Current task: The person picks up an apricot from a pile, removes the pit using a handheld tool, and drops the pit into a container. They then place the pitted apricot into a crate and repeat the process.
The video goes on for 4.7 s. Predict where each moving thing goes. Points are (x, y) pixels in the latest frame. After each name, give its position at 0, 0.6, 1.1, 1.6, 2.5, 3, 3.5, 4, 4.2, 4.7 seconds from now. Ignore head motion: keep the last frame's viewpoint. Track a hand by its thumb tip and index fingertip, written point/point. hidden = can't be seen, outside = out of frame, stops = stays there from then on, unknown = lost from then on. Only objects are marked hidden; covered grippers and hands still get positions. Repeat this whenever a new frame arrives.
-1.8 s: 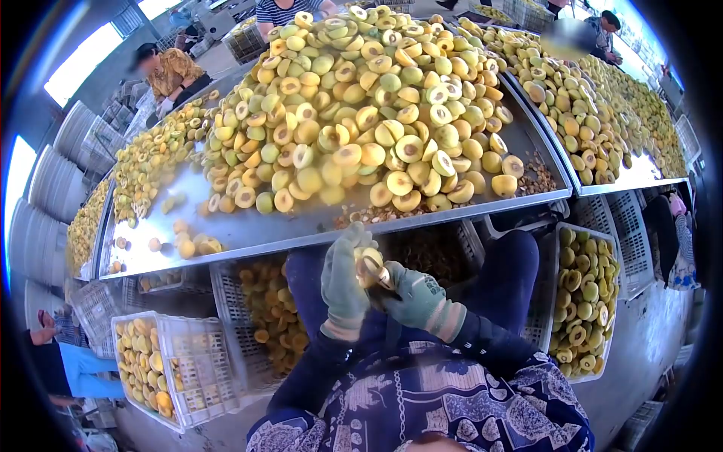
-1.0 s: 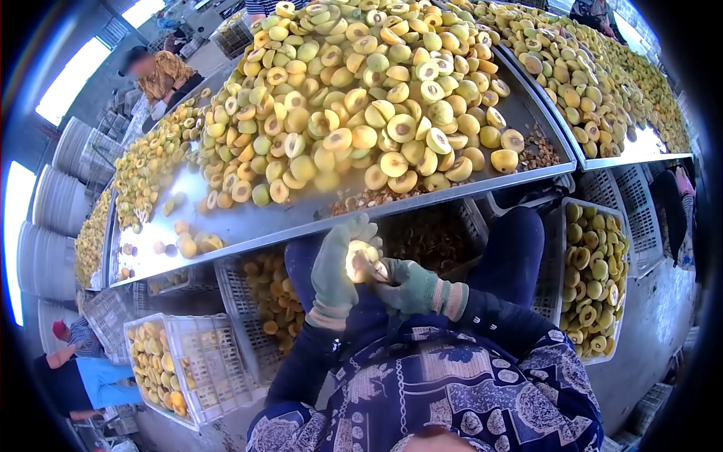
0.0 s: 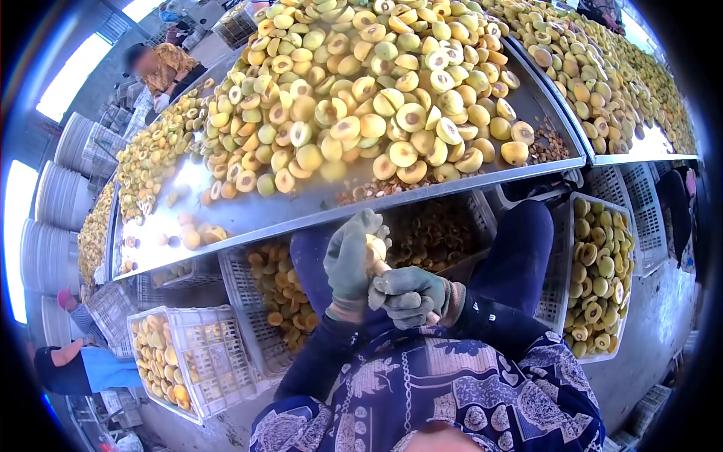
metal pitting tool: (382, 269) (406, 222) (382, 238) (385, 224) (388, 258) (369, 264) (401, 248) hidden hidden hidden
yellow apricot half: hidden hidden (299, 195) (368, 221) (374, 246) (366, 244) hidden hidden hidden hidden
left hand: (359, 224)/(371, 216) (265, 198)/(259, 192) (296, 184)/(290, 185) (363, 234)/(361, 217) (367, 234)/(373, 221) (351, 233)/(356, 221) (280, 243)/(282, 234) (308, 158)/(280, 140) (323, 155)/(292, 134) (344, 180)/(328, 157)
right hand: (383, 281)/(379, 305) (394, 240)/(396, 244) (376, 253)/(377, 260) (373, 228)/(363, 233) (381, 276)/(374, 258) (374, 285)/(375, 295) (401, 256)/(395, 271) (429, 102)/(433, 106) (422, 69)/(422, 55) (365, 113)/(368, 101)

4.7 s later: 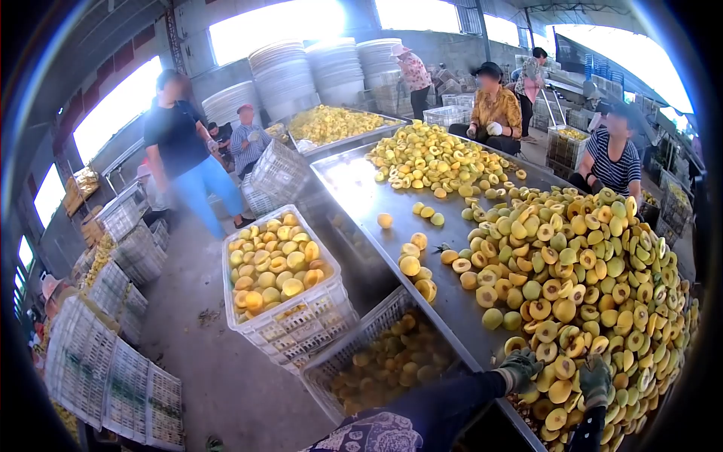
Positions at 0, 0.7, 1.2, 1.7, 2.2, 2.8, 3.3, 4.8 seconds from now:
metal pitting tool: hidden (530, 422) outside (524, 451) (513, 449) outside outside outside
yellow apricot half: hidden (508, 426) (495, 448) (493, 441) (492, 433) (493, 441) (492, 447) (505, 449)
left hand: (530, 390)/(541, 363) (508, 415)/(519, 419) (501, 426)/(516, 444) outside/(515, 444) (498, 417)/(510, 418) (499, 418)/(510, 420) (510, 424)/(510, 433) (520, 431)/(529, 426)
right hand: (583, 367)/(592, 359) (515, 429)/(515, 424) (516, 451)/(514, 448) (523, 449)/(507, 446) (500, 449)/(505, 442) outside/(486, 451) outside outside

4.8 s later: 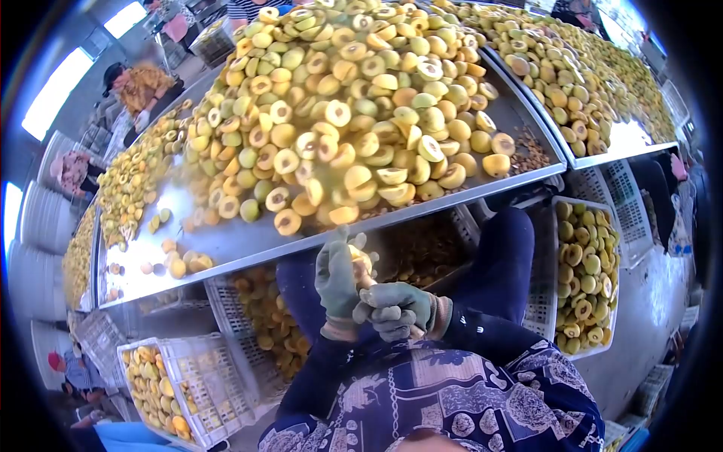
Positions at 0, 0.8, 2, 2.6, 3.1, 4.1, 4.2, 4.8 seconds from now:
metal pitting tool: (368, 284) (371, 251) (407, 245) (381, 268) (368, 285) (364, 295) (365, 296) (360, 300)
yellow apricot half: (288, 221) (285, 213) (377, 242) (358, 264) (352, 271) (350, 280) (351, 281) (353, 285)
left hand: (341, 243)/(347, 227) (297, 217)/(282, 212) (365, 259)/(358, 246) (335, 256)/(342, 233) (319, 265)/(339, 241) (326, 267)/(340, 249) (327, 266)/(343, 251) (335, 269)/(349, 258)
right hand: (368, 294)/(362, 318) (361, 264)/(367, 273) (386, 248)/(383, 246) (362, 271)/(362, 288) (360, 298)/(366, 283) (356, 311)/(355, 299) (360, 308)/(358, 297) (355, 324)/(364, 331)

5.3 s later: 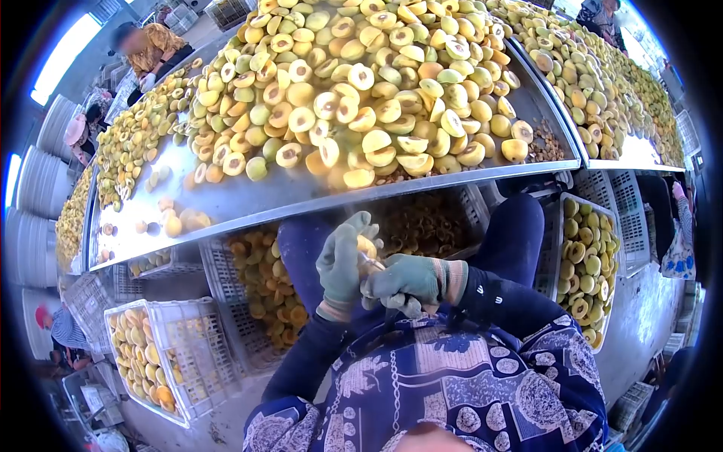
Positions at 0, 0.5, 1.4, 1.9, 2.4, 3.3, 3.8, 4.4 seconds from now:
metal pitting tool: (374, 264) (377, 258) (395, 234) (401, 242) (401, 238) (411, 225) (414, 208) (395, 245)
yellow apricot half: (365, 250) (375, 243) (393, 223) (397, 228) (399, 225) hidden hidden hidden
yellow apricot half: (358, 177) (358, 177) (358, 177) (358, 177) (358, 177) (358, 177) (378, 199) (383, 226)
left hand: (346, 231)/(362, 220) (359, 223)/(365, 209) (380, 204)/(384, 194) (386, 200)/(398, 200) (389, 206)/(394, 196) (334, 185)/(319, 180) (394, 207)/(374, 164) (361, 202)/(385, 195)
right hand: (367, 291)/(373, 306) (378, 272)/(375, 297) (395, 242)/(396, 261) (387, 254)/(389, 269) (397, 244)/(402, 260) (402, 234)/(392, 247) (398, 217)/(395, 224) (388, 263)/(389, 253)

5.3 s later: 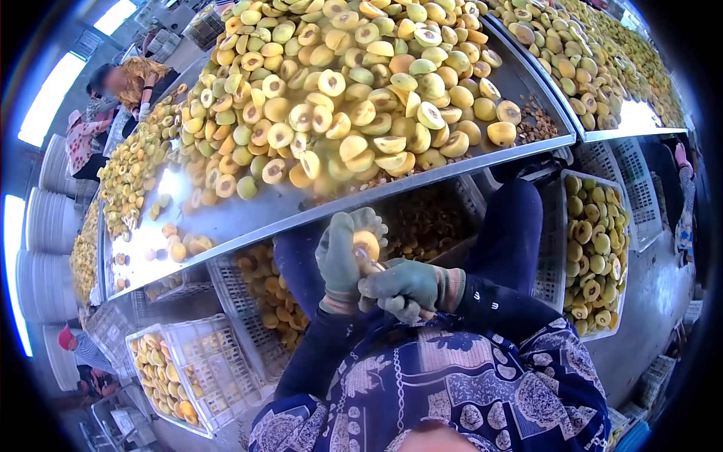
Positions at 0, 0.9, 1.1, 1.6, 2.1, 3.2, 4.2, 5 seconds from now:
metal pitting tool: (369, 264) (402, 225) (398, 227) (362, 239) (378, 252) (380, 244) (401, 241) (433, 220)
yellow apricot half: hidden hidden (301, 183) (332, 227) (364, 232) (375, 230) hidden hidden
left hand: (343, 216)/(368, 216) (307, 176)/(293, 167) (305, 177)/(295, 173) (314, 216)/(326, 190) (337, 212)/(358, 198) (359, 206)/(375, 200) (253, 185)/(242, 178) (392, 221)/(382, 196)
right hand: (365, 286)/(373, 309) (394, 233)/(385, 249) (390, 235)/(384, 248) (348, 256)/(348, 252) (373, 267)/(373, 248) (384, 256)/(387, 279) (390, 255)/(394, 262) (416, 215)/(404, 216)

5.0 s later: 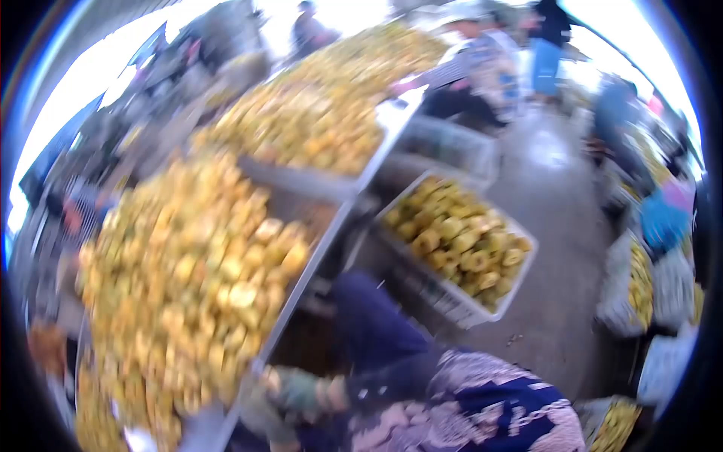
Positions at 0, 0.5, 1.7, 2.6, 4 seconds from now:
metal pitting tool: (271, 382) (281, 401) (296, 411) (277, 382) (259, 383)
yellow apricot half: hidden (262, 401) (278, 412) hidden hidden
left hand: (277, 384)/(260, 373) (229, 401)/(248, 381) (257, 400)/(268, 390) outside (278, 411)/(259, 407)
right hand: (255, 390)/(256, 392) (284, 413)/(279, 403) (303, 425)/(301, 421) (275, 394)/(280, 399) (267, 399)/(258, 399)

